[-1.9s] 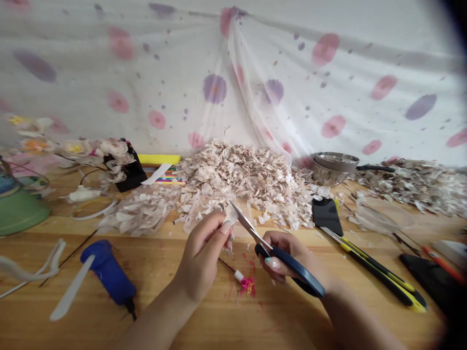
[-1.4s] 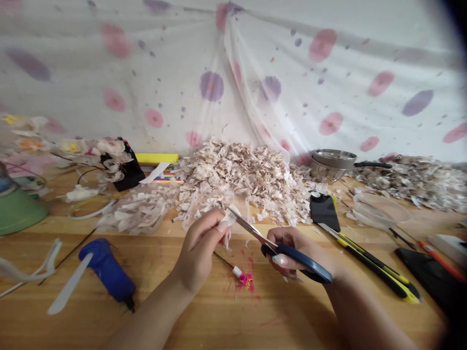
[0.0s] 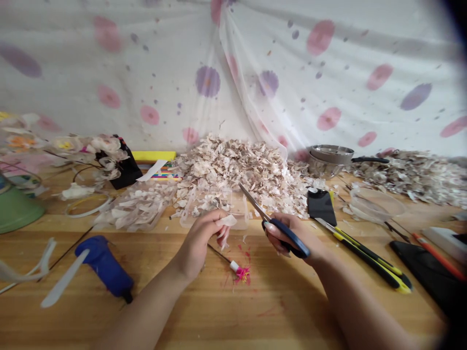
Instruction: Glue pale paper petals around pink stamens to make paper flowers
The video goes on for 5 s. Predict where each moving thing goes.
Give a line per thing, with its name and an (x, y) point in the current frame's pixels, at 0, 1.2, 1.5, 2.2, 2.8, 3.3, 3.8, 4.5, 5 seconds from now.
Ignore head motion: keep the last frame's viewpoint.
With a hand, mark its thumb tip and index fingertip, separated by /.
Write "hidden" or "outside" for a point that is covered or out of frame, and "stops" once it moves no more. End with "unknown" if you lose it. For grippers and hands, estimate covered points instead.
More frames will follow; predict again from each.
blue-handled scissors: (274, 225) (274, 236) (272, 244) (271, 247) (272, 245) (276, 245) (269, 229) (275, 223) (264, 250)
pale paper petal: (228, 221) (246, 229) (234, 221) (232, 216) (231, 217) (231, 219) (244, 240) (243, 228) (230, 221)
left hand: (224, 221)/(221, 237) (244, 228)/(244, 241) (228, 220)/(232, 230) (228, 219)/(233, 222) (226, 218)/(230, 224) (229, 221)/(231, 228) (242, 235)/(242, 248) (241, 229)/(242, 235) (227, 219)/(228, 227)
right hand: (265, 231)/(275, 237) (249, 239)/(264, 230) (261, 250)/(258, 248) (258, 257)/(262, 247) (257, 265)/(266, 248) (261, 266)/(277, 249) (253, 242)/(267, 232) (263, 223)/(269, 227) (251, 261)/(257, 255)

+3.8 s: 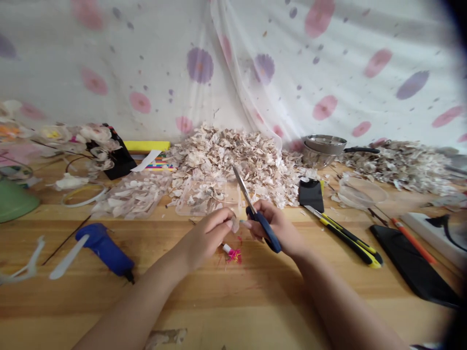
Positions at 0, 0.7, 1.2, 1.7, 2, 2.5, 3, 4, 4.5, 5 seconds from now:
blue-handled scissors: (257, 214) (262, 209) (251, 232) (250, 231) (249, 231) (252, 219) (279, 211) (284, 228) (287, 237) (287, 237)
pale paper petal: (235, 225) (234, 214) (222, 208) (222, 208) (222, 207) (224, 207) (213, 194) (192, 184) hidden hidden
left hand: (233, 220)/(234, 232) (232, 215)/(233, 221) (219, 206)/(220, 213) (220, 207)/(221, 215) (220, 206)/(219, 216) (221, 207)/(223, 212) (214, 195)/(215, 211) (190, 185)/(196, 191) (172, 186)/(175, 184) unknown
right hand: (242, 226)/(257, 218) (252, 209)/(259, 213) (238, 241)/(246, 237) (239, 238)/(246, 233) (238, 238)/(246, 233) (237, 222)/(254, 225) (276, 219)/(285, 219) (193, 178)/(195, 186) (159, 174)/(165, 171) (151, 177)/(157, 175)

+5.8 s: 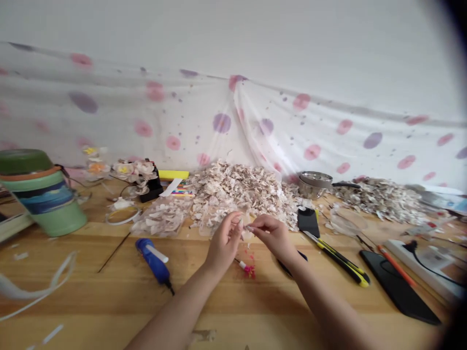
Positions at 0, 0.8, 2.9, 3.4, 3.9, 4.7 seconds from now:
clear plastic tray of paper scraps: (221, 216) (221, 216) (232, 180) (187, 184) (184, 185) (178, 187)
left hand: (240, 224)/(244, 218) (238, 233)/(241, 242) (232, 223)/(228, 218) (240, 233)/(238, 229) (231, 229)/(228, 227) (193, 225)/(187, 219)
right hand: (249, 227)/(250, 230) (259, 233)/(260, 243) (249, 195)/(250, 199) (198, 191)/(201, 187) unknown

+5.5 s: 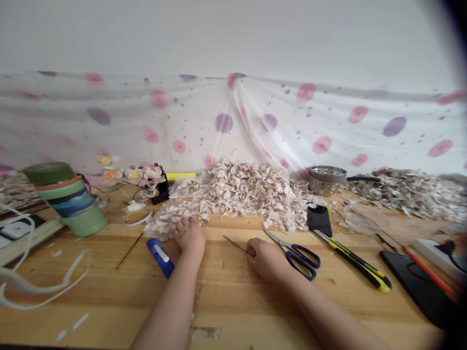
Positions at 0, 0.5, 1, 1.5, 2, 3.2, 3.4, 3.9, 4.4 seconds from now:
blue glue gun: (161, 257) (161, 257) (154, 265) (126, 271) (100, 270) stops
clear plastic tray of cut petals: (169, 220) (169, 220) (169, 220) (169, 220) (169, 220) (174, 225) (175, 226) (181, 236) (201, 243)
left hand: (199, 225)/(193, 220) (224, 266)/(218, 280) (162, 274)/(155, 283) (134, 281)/(131, 297) (102, 292)/(87, 293) (182, 254)/(179, 248) (179, 256)/(178, 254) (157, 274)/(166, 277) (164, 279)/(174, 285)
right hand: (254, 257)/(250, 257) (249, 254)/(246, 250) (207, 271)/(199, 269) (172, 257)/(172, 256) unknown

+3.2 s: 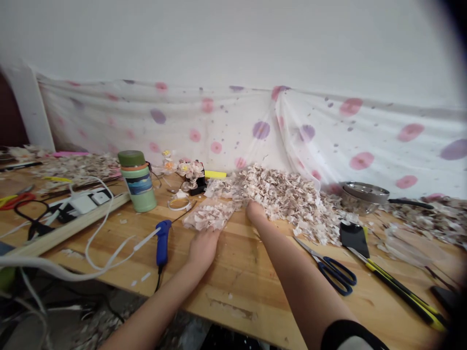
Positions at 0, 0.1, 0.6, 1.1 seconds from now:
clear plastic tray of cut petals: (210, 216) (212, 217) (217, 227) (234, 236)
left hand: (219, 242)/(216, 237) (218, 243)/(216, 241) (201, 253)/(208, 259) (208, 259)/(215, 267)

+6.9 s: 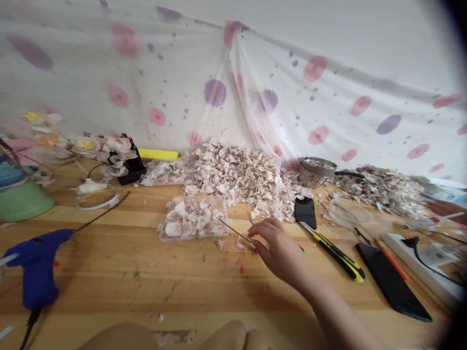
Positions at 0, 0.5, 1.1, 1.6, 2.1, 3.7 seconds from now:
stem with pink stamens: (244, 238) (247, 225) (246, 205) (204, 178) (209, 186) (274, 264)
right hand: (252, 240)/(247, 240) (249, 228)/(248, 231) (257, 225)/(269, 207) (231, 277)/(218, 256) (236, 267)/(225, 250) (286, 256)/(260, 279)

